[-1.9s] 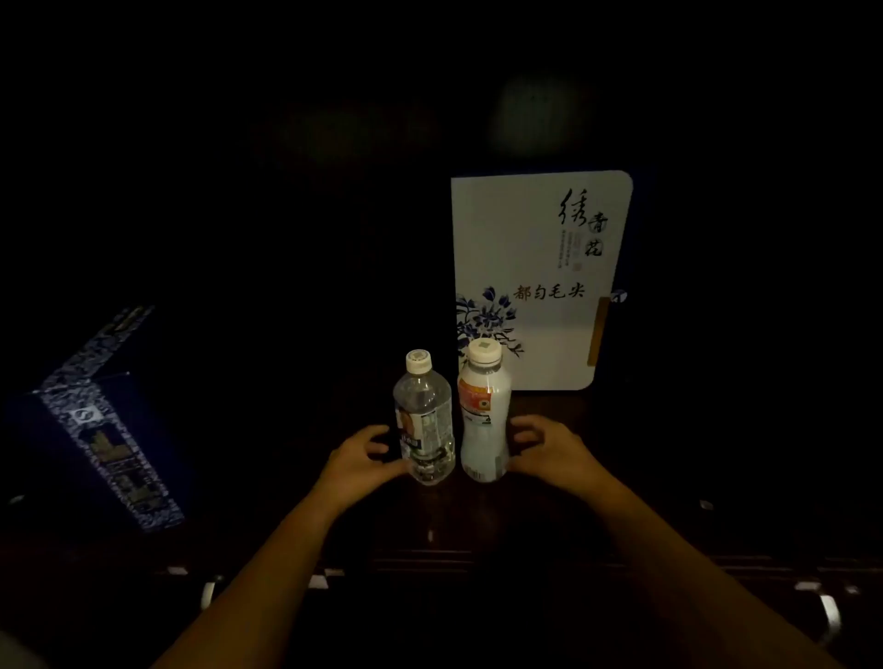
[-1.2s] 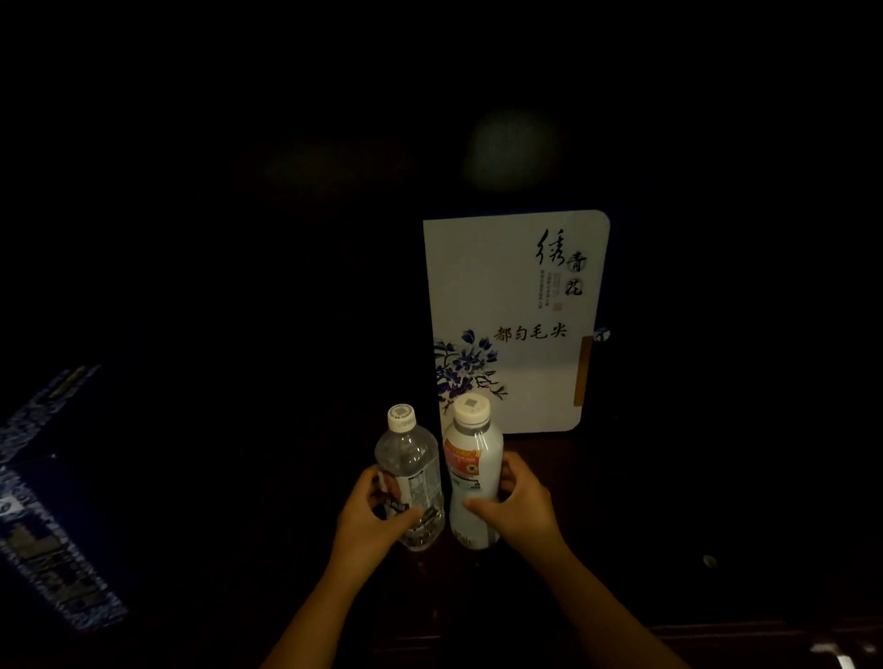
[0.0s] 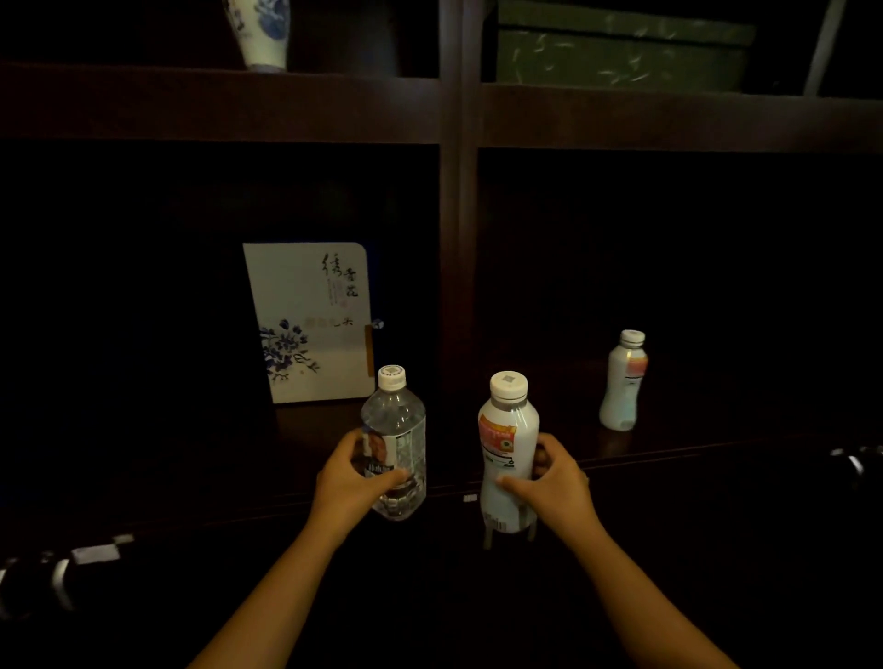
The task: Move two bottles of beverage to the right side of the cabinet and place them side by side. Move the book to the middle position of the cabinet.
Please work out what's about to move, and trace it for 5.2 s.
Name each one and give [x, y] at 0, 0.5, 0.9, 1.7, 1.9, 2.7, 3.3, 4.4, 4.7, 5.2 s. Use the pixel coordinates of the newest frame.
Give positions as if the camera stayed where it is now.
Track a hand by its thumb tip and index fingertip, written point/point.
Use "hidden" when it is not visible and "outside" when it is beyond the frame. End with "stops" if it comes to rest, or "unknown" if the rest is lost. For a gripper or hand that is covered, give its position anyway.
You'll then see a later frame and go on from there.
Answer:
clear plastic water bottle: [395, 444] [542, 395] [558, 372] [557, 395] [559, 393] [563, 390] [556, 393] stops
white drink bottle: [508, 452] [652, 402] [698, 355] [675, 371] [677, 369] [674, 372] [688, 379] hidden hidden hidden
left hand: [411, 472]/[388, 433] [556, 417]/[533, 383] [574, 389]/[550, 365] [576, 407]/[550, 387] [578, 405]/[553, 386] [582, 410]/[538, 384] [454, 482]/[420, 443] [252, 362]/[224, 341] [258, 320]/[230, 299] [277, 319]/[260, 306]
right hand: [500, 481]/[519, 441] [632, 427]/[652, 396] [680, 377]/[699, 355] [656, 396]/[664, 378] [659, 395]/[663, 376] [663, 403]/[677, 377] [557, 481]/[559, 452] [336, 352]/[363, 316] [344, 316]/[380, 289] [361, 315]/[388, 300]

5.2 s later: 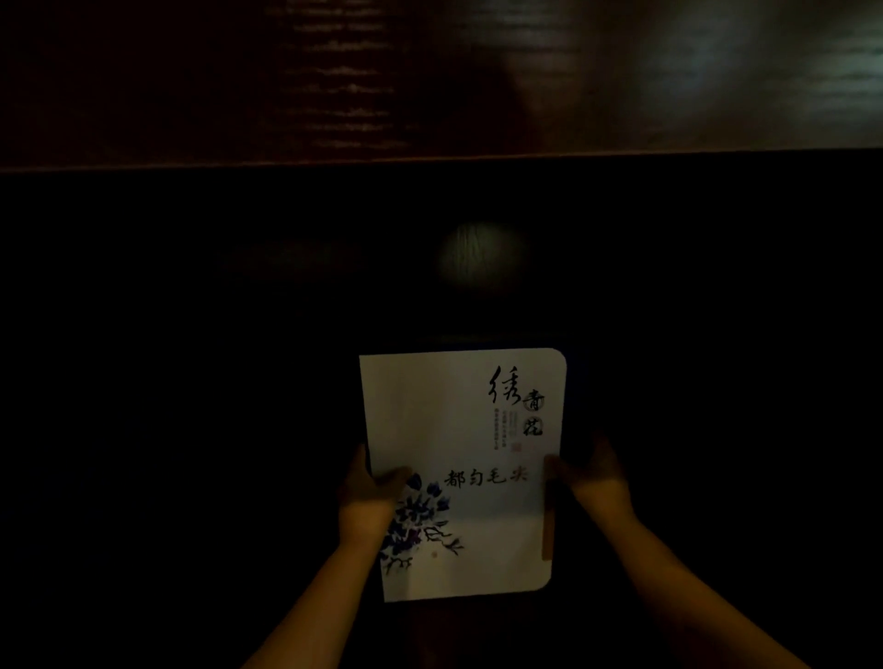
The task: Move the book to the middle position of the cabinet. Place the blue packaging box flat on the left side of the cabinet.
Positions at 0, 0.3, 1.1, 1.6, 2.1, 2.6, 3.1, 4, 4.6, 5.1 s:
white and blue book-shaped box with floral print: [466, 472] [469, 474] [482, 575] [507, 646] outside outside outside stops
dark blue patterned packaging box: outside outside outside outside outside outside outside outside [67, 663] [147, 641]
left hand: [409, 470]/[376, 441] [405, 475]/[377, 444] [369, 587]/[345, 526] outside/[332, 587] outside/[322, 615] outside/[317, 638] outside outside outside outside/[44, 597]
right hand: [544, 457]/[580, 426] [550, 461]/[593, 431] [604, 561]/[647, 518] [649, 616]/[694, 561] [676, 655]/[721, 588] outside/[730, 595] outside outside outside outside/[76, 625]

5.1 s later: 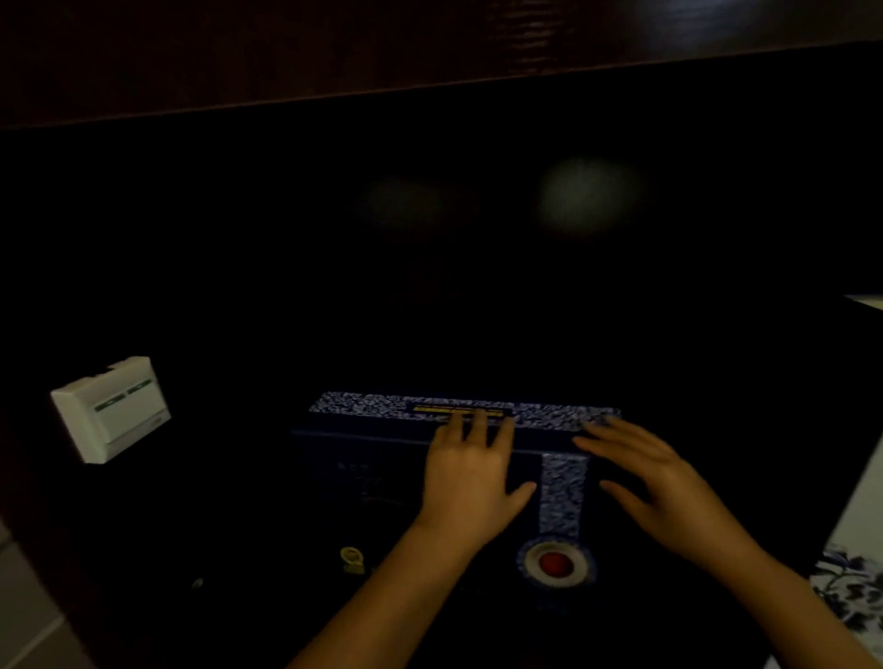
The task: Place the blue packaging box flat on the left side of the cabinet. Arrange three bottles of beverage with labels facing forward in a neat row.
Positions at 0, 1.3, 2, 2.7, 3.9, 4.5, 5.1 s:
dark blue patterned packaging box: [448, 490] [486, 503] [462, 450] [462, 450] hidden hidden hidden
left hand: [539, 496]/[514, 419] [413, 496]/[391, 411] [641, 584]/[609, 471] unknown
right hand: [595, 485]/[573, 434] [637, 502]/[645, 448] outside unknown

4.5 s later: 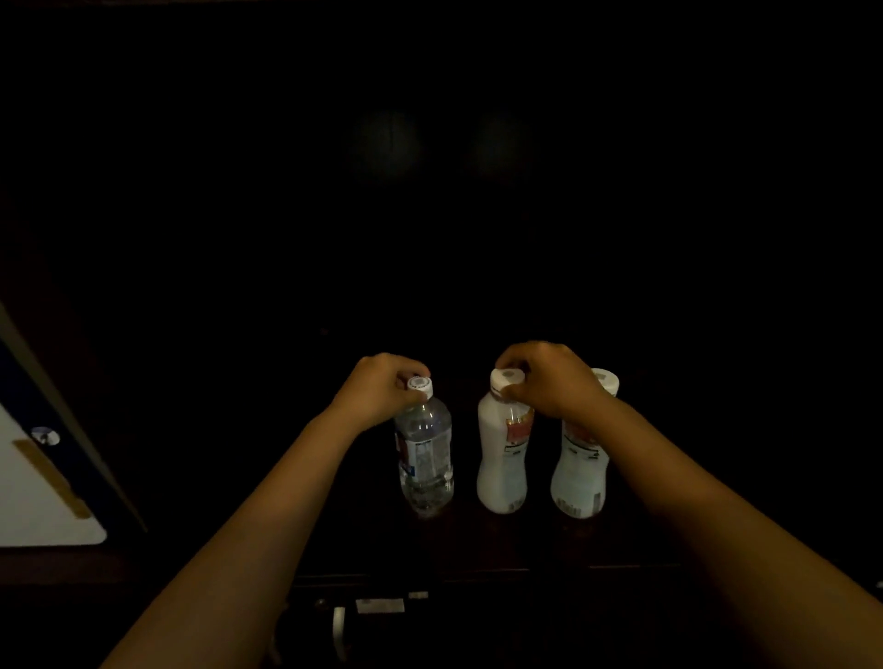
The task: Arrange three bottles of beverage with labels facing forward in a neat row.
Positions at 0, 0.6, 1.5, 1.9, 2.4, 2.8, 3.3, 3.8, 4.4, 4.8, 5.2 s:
white drink bottle: [584, 448] [584, 448] [584, 448] [584, 448] [584, 448] [584, 445] [564, 444] [567, 443] [565, 446] [565, 449] [547, 449]
left hand: [425, 398]/[430, 380] [434, 396]/[439, 376] [439, 398]/[442, 373] [438, 400]/[441, 376] [375, 469]/[356, 433] [383, 501]/[365, 466] stops
right hand: [500, 390]/[497, 361] [489, 392]/[480, 358] [486, 398]/[478, 352] [488, 397]/[481, 352] [577, 355]/[592, 324] [577, 388]/[595, 380] [551, 384]/[583, 361] [564, 393]/[570, 369] [577, 447]/[600, 381] [558, 493]/[565, 457] [543, 494]/[549, 455]

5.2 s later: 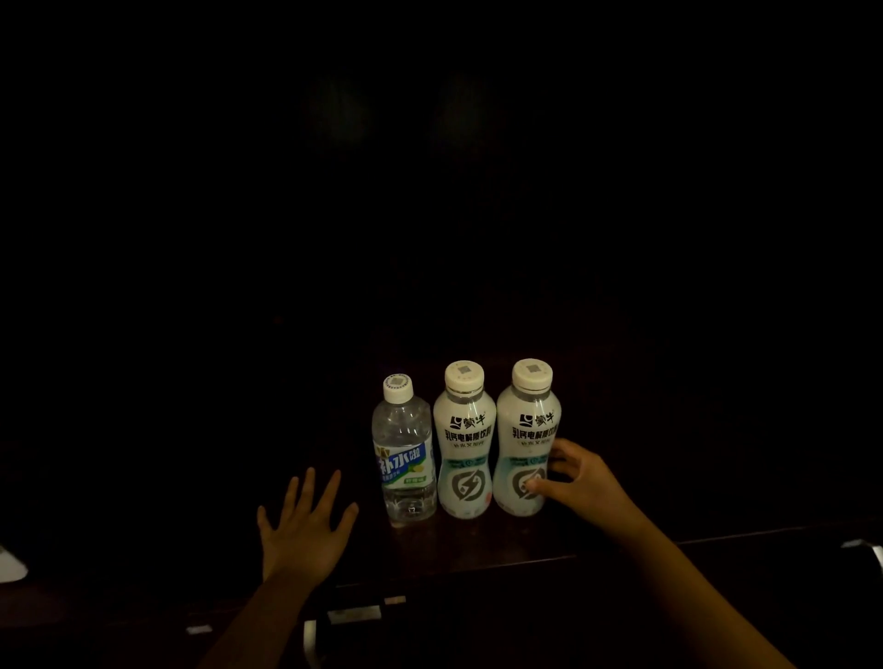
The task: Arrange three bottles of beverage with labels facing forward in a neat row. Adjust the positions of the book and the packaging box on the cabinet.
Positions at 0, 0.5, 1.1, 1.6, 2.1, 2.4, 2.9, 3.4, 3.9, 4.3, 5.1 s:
left hand: [352, 502]/[330, 465] [354, 500]/[331, 463] [355, 494]/[333, 463] [346, 393]/[319, 365] outside unknown
right hand: [523, 486]/[528, 445] [522, 488]/[527, 444] [525, 486]/[525, 444] [570, 413]/[566, 357] [284, 595]/[315, 472] outside outside outside outside outside outside

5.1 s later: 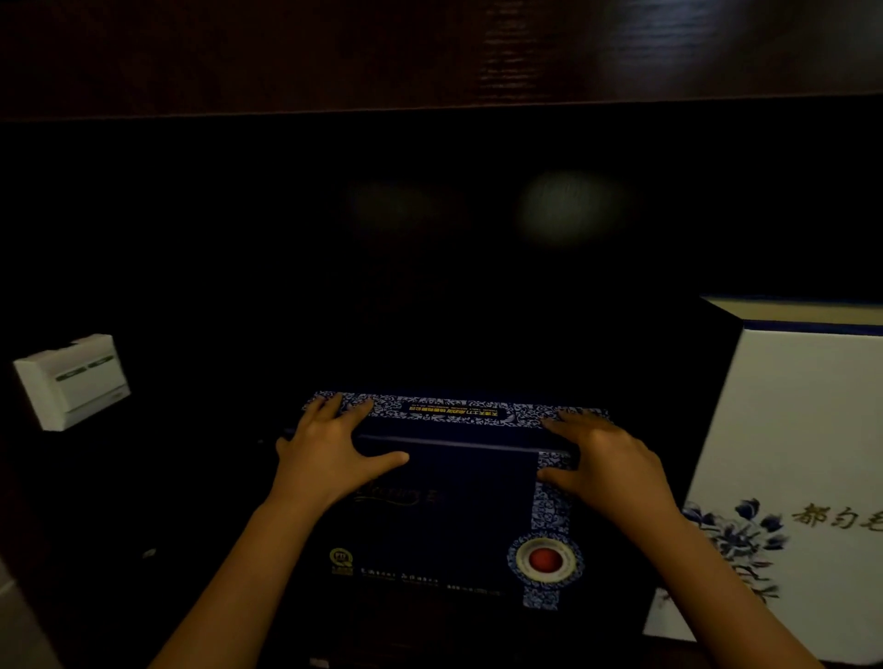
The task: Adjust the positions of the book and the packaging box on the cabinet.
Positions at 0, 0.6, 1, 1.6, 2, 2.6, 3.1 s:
white and blue book-shaped box with floral print: [793, 490] [793, 490] [793, 490] [830, 486] [799, 478] [776, 467] [779, 480]
left hand: [402, 453]/[365, 393] [428, 448]/[402, 389] [717, 402]/[650, 327] [719, 381]/[675, 321] [700, 378]/[665, 320] [674, 370]/[641, 311] [685, 378]/[654, 331]
right hand: [535, 466]/[544, 405] [580, 463]/[587, 418] outside outside outside outside outside

